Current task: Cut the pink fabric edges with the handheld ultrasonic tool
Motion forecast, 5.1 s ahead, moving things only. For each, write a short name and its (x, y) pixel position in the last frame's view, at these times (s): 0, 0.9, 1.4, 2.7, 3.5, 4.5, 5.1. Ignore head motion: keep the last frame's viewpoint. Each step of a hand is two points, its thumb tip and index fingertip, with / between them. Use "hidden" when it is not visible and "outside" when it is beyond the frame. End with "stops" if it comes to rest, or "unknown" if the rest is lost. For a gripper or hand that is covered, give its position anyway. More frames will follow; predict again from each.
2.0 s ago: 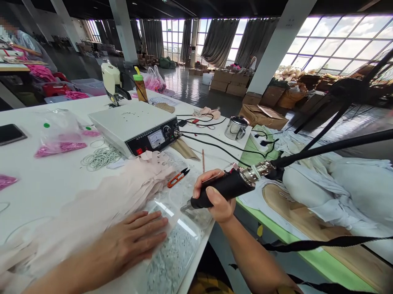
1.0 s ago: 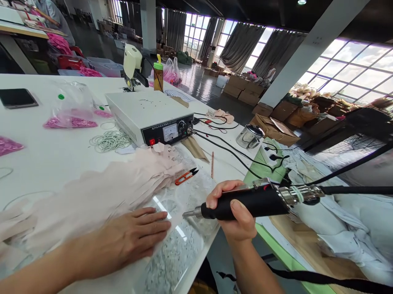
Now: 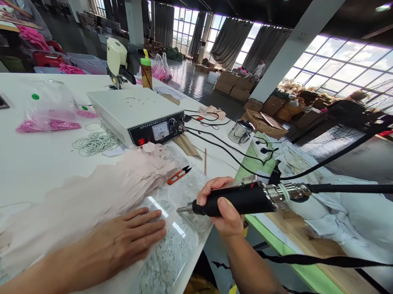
black handheld ultrasonic tool: (238, 200) (238, 197) (232, 207) (245, 200) (238, 196) (233, 192) (232, 193)
pale pink fabric piece: (120, 274) (118, 274) (114, 282) (97, 289) (95, 284) outside outside
left hand: (148, 251)/(171, 234) (148, 248)/(169, 229) (152, 248)/(168, 231) (147, 247)/(172, 231) (145, 255)/(172, 231) (151, 261)/(158, 243) (149, 263)/(144, 255)
right hand: (220, 199)/(216, 190) (221, 196)/(216, 187) (217, 208)/(211, 199) (227, 197)/(222, 190) (221, 190)/(218, 184) (218, 187)/(215, 182) (217, 188)/(213, 182)

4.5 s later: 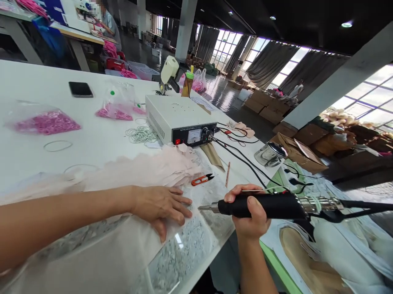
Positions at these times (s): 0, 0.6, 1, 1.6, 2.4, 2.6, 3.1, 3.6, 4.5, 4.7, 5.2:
black handheld ultrasonic tool: (265, 206) (264, 206) (264, 203) (265, 203) (270, 226) (264, 225) (260, 226) (259, 230) (251, 231) (252, 234) (247, 235)
pale pink fabric piece: (111, 253) (111, 258) (119, 251) (123, 247) (123, 248) (122, 249) (122, 249) (118, 252) (115, 253) (113, 255) (109, 259)
left hand: (171, 244)/(177, 231) (168, 246)/(165, 237) (168, 245)/(167, 234) (168, 246)/(172, 237) (168, 247)/(174, 237) (167, 247)/(174, 237) (167, 245)/(173, 237) (162, 243)/(171, 234) (162, 243)/(170, 236) stops
right hand: (250, 197)/(246, 191) (248, 197)/(244, 191) (248, 195)/(245, 190) (248, 197)/(245, 190) (257, 220)/(248, 208) (251, 219)/(242, 209) (245, 220)/(238, 211) (245, 224)/(237, 214) (238, 227)/(231, 215) (240, 231)/(232, 218) (234, 230)/(227, 221)

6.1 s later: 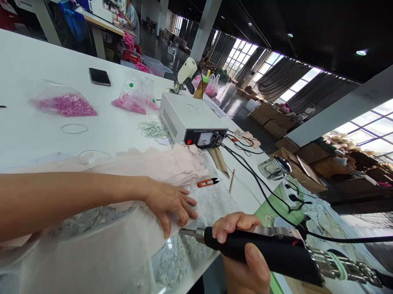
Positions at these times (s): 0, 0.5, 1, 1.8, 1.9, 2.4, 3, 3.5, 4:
black handheld ultrasonic tool: (263, 251) (263, 247) (263, 243) (256, 247) (256, 247) (257, 252) (258, 252) (256, 250) (254, 252)
pale pink fabric piece: (111, 249) (113, 247) (115, 247) (104, 255) stops
left hand: (166, 240)/(175, 233) (175, 246)/(174, 233) (177, 245)/(162, 234) (168, 241)/(165, 235) (166, 240)/(165, 235) (175, 240)/(167, 238) (174, 244)/(169, 236) stops
right hand: (252, 244)/(242, 231) (252, 238)/(243, 227) (251, 235)/(243, 223) (246, 241)/(236, 227) (247, 242)/(237, 227) (250, 247)/(237, 232) (251, 249)/(239, 233) (247, 246)/(236, 231) (246, 245)/(235, 234)

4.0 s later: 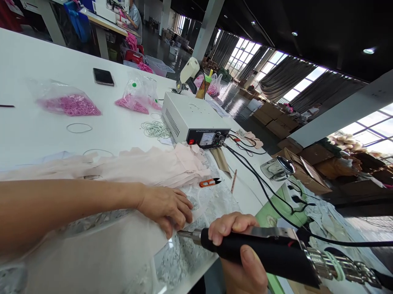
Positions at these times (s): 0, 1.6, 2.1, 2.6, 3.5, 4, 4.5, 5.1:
black handheld ultrasonic tool: (258, 252) (266, 234) (250, 224) (243, 221) (244, 223) (245, 226) (246, 226) (249, 229)
pale pink fabric piece: (109, 253) (123, 258) (117, 267) (117, 278) (118, 256) (114, 259) stops
left hand: (178, 245)/(172, 236) (127, 286)/(157, 263) (134, 283)/(161, 264) (155, 228)/(160, 223) (151, 234)/(173, 227) (157, 235)/(175, 230) (150, 245)/(172, 230) (147, 242)/(173, 229)
right hand: (250, 246)/(239, 234) (260, 228)/(251, 218) (246, 220)/(238, 210) (239, 212)/(231, 204) (239, 218)/(229, 209) (242, 223)/(230, 213) (243, 224)/(231, 214) (247, 228)/(235, 216)

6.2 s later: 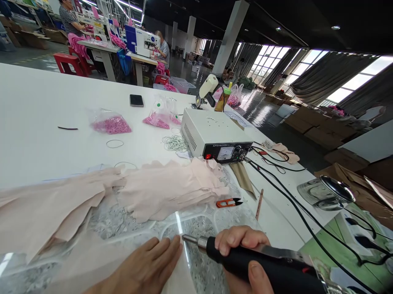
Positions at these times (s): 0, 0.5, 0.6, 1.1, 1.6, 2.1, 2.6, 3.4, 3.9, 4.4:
black handheld ultrasonic tool: (264, 265) (264, 263) (263, 263) (271, 267) (286, 278) (283, 279) outside outside outside outside
pale pink fabric piece: (123, 270) (123, 269) (123, 268) (128, 266) (127, 271) (129, 271) (136, 269) (136, 271) (138, 272) (145, 274)
left hand: (159, 262)/(182, 249) (160, 263)/(182, 250) (159, 262)/(182, 250) (154, 263)/(186, 253) (147, 265)/(185, 254) (148, 266)/(186, 256) (171, 273)/(184, 261) (173, 281)/(189, 263) (173, 274)/(187, 258) (177, 289)/(188, 271)
right hand: (257, 259)/(247, 249) (256, 259)/(245, 246) (254, 257)/(245, 247) (258, 255)/(249, 243) (276, 267)/(263, 251) (266, 269)/(255, 257) outside/(293, 281) (291, 290)/(276, 270) outside/(293, 281) outside/(300, 293)

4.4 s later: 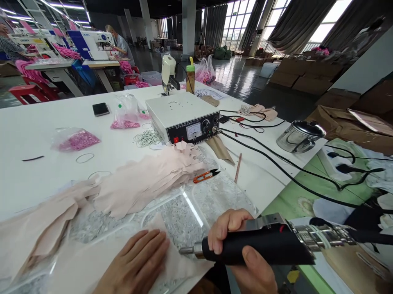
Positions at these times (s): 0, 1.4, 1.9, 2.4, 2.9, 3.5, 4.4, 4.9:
black handheld ultrasonic tool: (258, 245) (238, 235) (269, 259) (257, 247) (239, 241) (272, 255) (282, 267) (281, 267)
pale pink fabric piece: (123, 261) (116, 264) (111, 260) (110, 261) (106, 261) (108, 259) (109, 263) (110, 261)
left hand: (157, 263)/(169, 247) (161, 263)/(173, 248) (160, 268)/(172, 247) (164, 271)/(175, 246) (170, 279)/(174, 248) (157, 269)/(171, 249) (183, 283)/(188, 253) (184, 286)/(194, 256)
right hand: (250, 249)/(235, 233) (222, 237)/(215, 225) (268, 264)/(248, 244) (248, 249)/(235, 232) (224, 243)/(216, 230) (269, 262)/(250, 242) (279, 281)/(260, 252) (276, 263)/(256, 260)

